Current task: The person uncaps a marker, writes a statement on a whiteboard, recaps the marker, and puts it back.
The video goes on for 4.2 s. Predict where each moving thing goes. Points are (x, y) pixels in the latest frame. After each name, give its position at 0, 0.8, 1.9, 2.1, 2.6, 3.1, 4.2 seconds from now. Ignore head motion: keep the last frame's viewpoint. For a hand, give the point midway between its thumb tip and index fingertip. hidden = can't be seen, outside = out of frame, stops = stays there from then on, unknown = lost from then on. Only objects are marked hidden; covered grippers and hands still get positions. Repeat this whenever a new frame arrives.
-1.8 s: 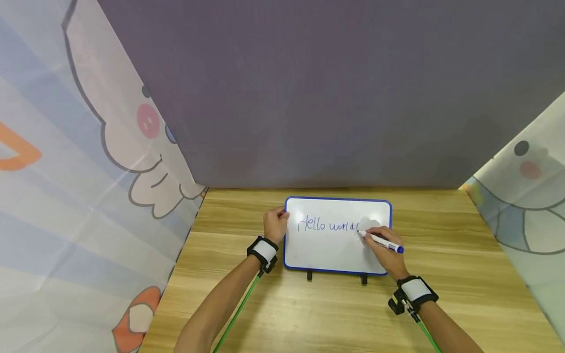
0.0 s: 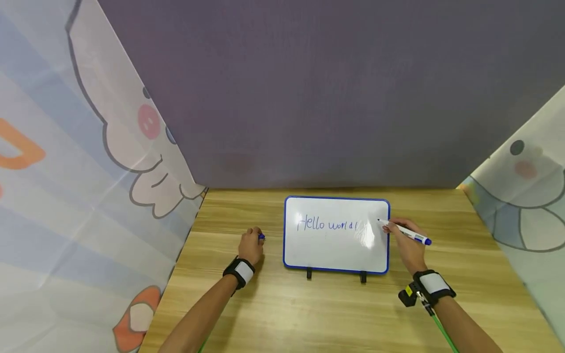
white and blue marker: (406, 231) (351, 219) (346, 218) (345, 220) (344, 215) (341, 218) hidden
blue marker cap: (261, 237) (311, 213) (317, 216) (316, 218) (314, 212) (311, 217) hidden
left hand: (257, 238) (313, 214) (322, 218) (322, 219) (323, 216) (317, 218) unknown
right hand: (394, 225) (336, 215) (332, 217) (331, 218) (332, 214) (333, 219) unknown

